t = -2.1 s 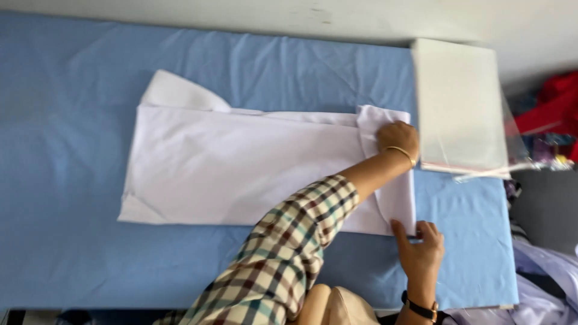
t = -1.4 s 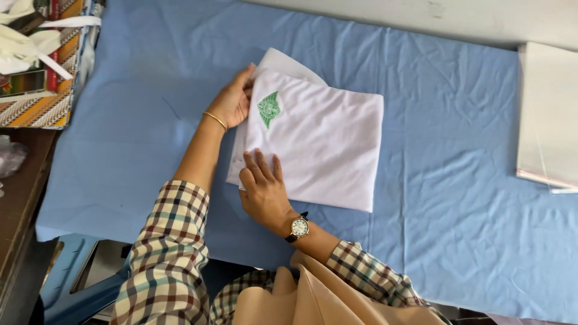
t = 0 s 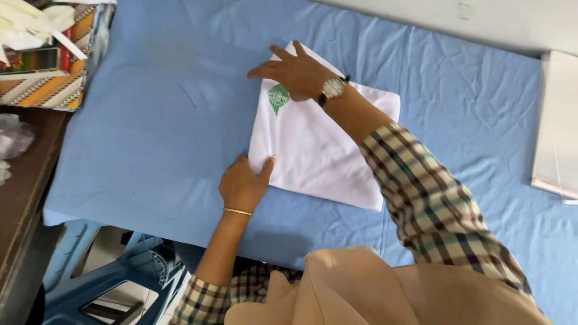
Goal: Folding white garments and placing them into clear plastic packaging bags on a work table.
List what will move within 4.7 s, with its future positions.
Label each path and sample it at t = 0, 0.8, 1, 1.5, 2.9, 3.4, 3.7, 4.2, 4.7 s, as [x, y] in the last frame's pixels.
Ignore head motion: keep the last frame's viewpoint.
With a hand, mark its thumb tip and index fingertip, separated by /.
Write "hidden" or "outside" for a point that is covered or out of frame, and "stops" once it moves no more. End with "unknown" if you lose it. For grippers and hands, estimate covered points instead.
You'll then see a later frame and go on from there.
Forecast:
white garment with green emblem: [321, 140] [299, 60] [342, 80] [323, 155] [333, 135] [330, 138] [326, 139] [326, 139] [323, 143]
clear plastic packaging bag: hidden hidden hidden hidden hidden outside [563, 175] [310, 217] [216, 153]
clear plastic packaging bag: hidden hidden hidden hidden hidden hidden [557, 165] [548, 188] [548, 188]
left hand: [271, 159]/[251, 170] [264, 73]/[235, 72] [263, 153]/[263, 147] [263, 170]/[261, 157] [299, 152]/[289, 123] [291, 158]/[284, 130] [289, 176]/[289, 155] [261, 212]/[251, 183] [188, 180]/[170, 174]

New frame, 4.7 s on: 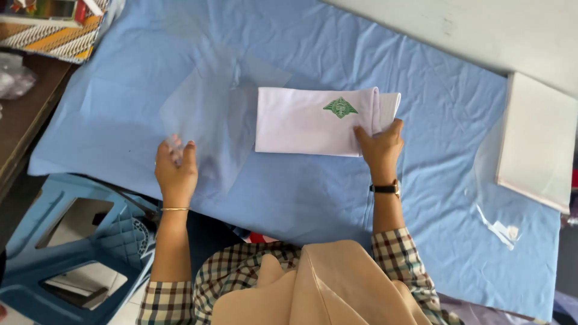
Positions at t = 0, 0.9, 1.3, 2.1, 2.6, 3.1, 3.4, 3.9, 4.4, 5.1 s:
white garment with green emblem: [323, 122] [394, 159] [389, 154] [401, 175] [411, 178] [397, 179] [430, 208] [451, 220] [468, 245] [401, 212]
clear plastic packaging bag: [221, 122] [221, 106] [221, 106] [221, 106] [221, 106] [221, 106] [210, 132] [278, 136] [344, 73] [320, 128]
left hand: [192, 143]/[173, 137] [328, 183]/[305, 170] [354, 175]/[333, 168] [355, 176]/[341, 179] [389, 202]/[380, 187] [322, 223]/[329, 184] [162, 206]/[186, 172] [339, 169]/[322, 167] [328, 110]/[332, 97] [304, 187]/[305, 171]
right hand: [355, 127]/[388, 124] [415, 158]/[437, 106] [398, 153]/[406, 126] [428, 170]/[428, 183] [405, 175]/[422, 171] [377, 187]/[401, 169] [427, 192]/[430, 179] [478, 242]/[462, 222] [474, 244]/[465, 226] [430, 232]/[424, 214]

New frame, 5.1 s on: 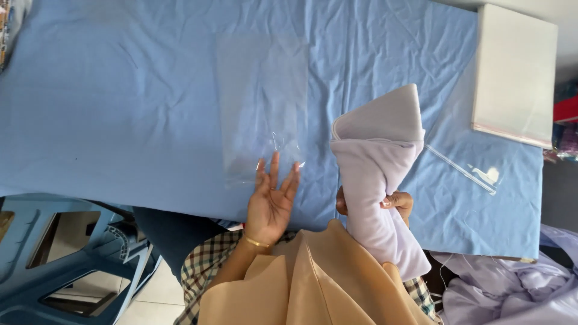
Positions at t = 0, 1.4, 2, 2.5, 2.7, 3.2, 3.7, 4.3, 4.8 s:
white garment with green emblem: [372, 181] [365, 236] [357, 226] [353, 209] [356, 202] [383, 210] [384, 196] [373, 203] [365, 191]
clear plastic packaging bag: [264, 108] [292, 117] [312, 122] [273, 116] [278, 117] [284, 107] [284, 116] [288, 122] [314, 100]
left hand: [263, 172]/[263, 156] [311, 176]/[304, 179] [314, 189]/[309, 183] [318, 164]/[330, 158] [318, 171]/[330, 162] [317, 172]/[320, 153] [332, 184]/[331, 147] [347, 179]/[359, 155] [365, 197]/[381, 173]
right hand: [406, 195]/[400, 178] [365, 264]/[355, 208] [349, 245]/[336, 194] [351, 232]/[352, 182] [358, 222]/[362, 178] [390, 233]/[391, 188] [393, 211]/[388, 173] [372, 220]/[363, 177] [355, 208]/[384, 165]

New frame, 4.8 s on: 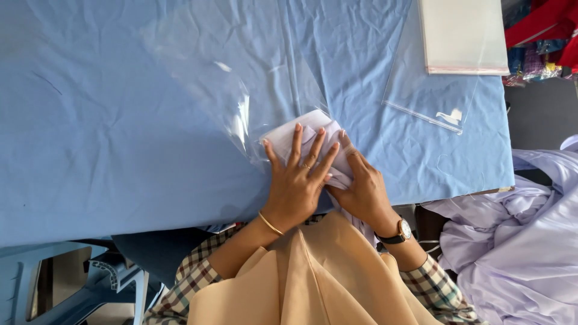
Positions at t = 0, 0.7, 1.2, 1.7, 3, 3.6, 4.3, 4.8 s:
white garment with green emblem: [327, 162] [325, 150] [331, 159] [333, 147] [335, 151] [324, 142] [307, 143] [314, 143]
clear plastic packaging bag: [244, 81] [310, 72] [326, 78] [326, 65] [337, 88] [303, 66] [284, 82] [178, 43]
left hand: [327, 168]/[337, 141] [360, 179]/[369, 149] [338, 150]/[283, 103] [332, 168]/[310, 114] [313, 172]/[291, 129] [308, 136]/[310, 119] [282, 129]/[300, 121] [191, 77]/[193, 69]
right hand: [323, 181]/[340, 131] [336, 171]/[344, 148] [338, 169]/[345, 150] [339, 163]/[350, 135] [325, 173]/[355, 138] [310, 164]/[340, 113] [288, 187]/[313, 134] [329, 174]/[301, 148]

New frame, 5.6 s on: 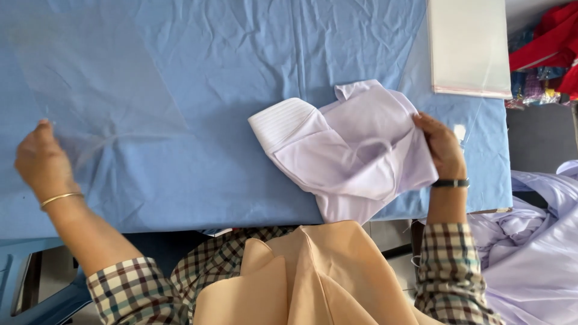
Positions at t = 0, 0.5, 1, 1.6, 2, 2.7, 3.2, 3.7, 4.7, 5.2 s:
white garment with green emblem: [352, 152] [345, 153] [351, 155] [326, 151] [315, 143] [315, 143] [315, 139] [313, 141] [265, 129] [238, 152]
clear plastic packaging bag: [95, 77] [117, 89] [101, 96] stops
left hand: [44, 122]/[51, 137] [144, 157]/[136, 151] [308, 175]/[293, 170] [261, 143]/[250, 133] [254, 123]/[243, 111] [298, 139]/[304, 119] [337, 97]/[325, 88] [333, 112]/[327, 107] [149, 86]/[168, 80] [106, 129]/[70, 112]
right hand: [414, 120]/[407, 117] [360, 194]/[374, 185] [367, 173]/[381, 139] [325, 168]/[332, 143] [355, 148]/[358, 119] [392, 125]/[401, 136] [349, 159]/[358, 161] [359, 167]/[384, 164] [207, 195]/[209, 185] [217, 160]/[223, 146]

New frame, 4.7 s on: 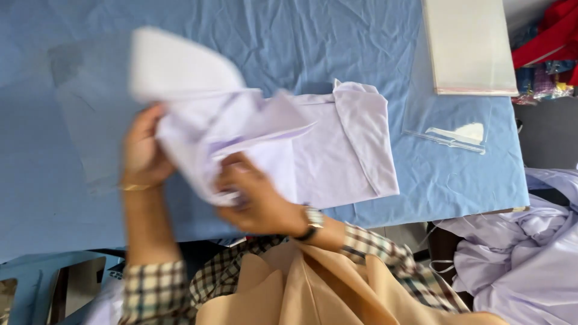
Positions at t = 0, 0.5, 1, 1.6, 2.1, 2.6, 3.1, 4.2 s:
white garment with green emblem: [271, 140] [247, 163] [252, 160] [262, 162] [264, 162] [269, 157] [267, 156] [264, 142]
left hand: [164, 106]/[181, 100] [126, 148]/[94, 135] [113, 151]/[105, 134] [165, 163]/[172, 158] [151, 150]/[137, 144] [126, 140]/[121, 139] [100, 147]/[102, 139] [100, 111]/[98, 113]
right hand: [220, 205]/[221, 195] [227, 171]/[233, 158] [385, 115]/[382, 102] [401, 112]/[402, 104] [409, 79]/[408, 79] [352, 112]/[360, 100] [346, 112]/[355, 109] [355, 79]/[361, 84]

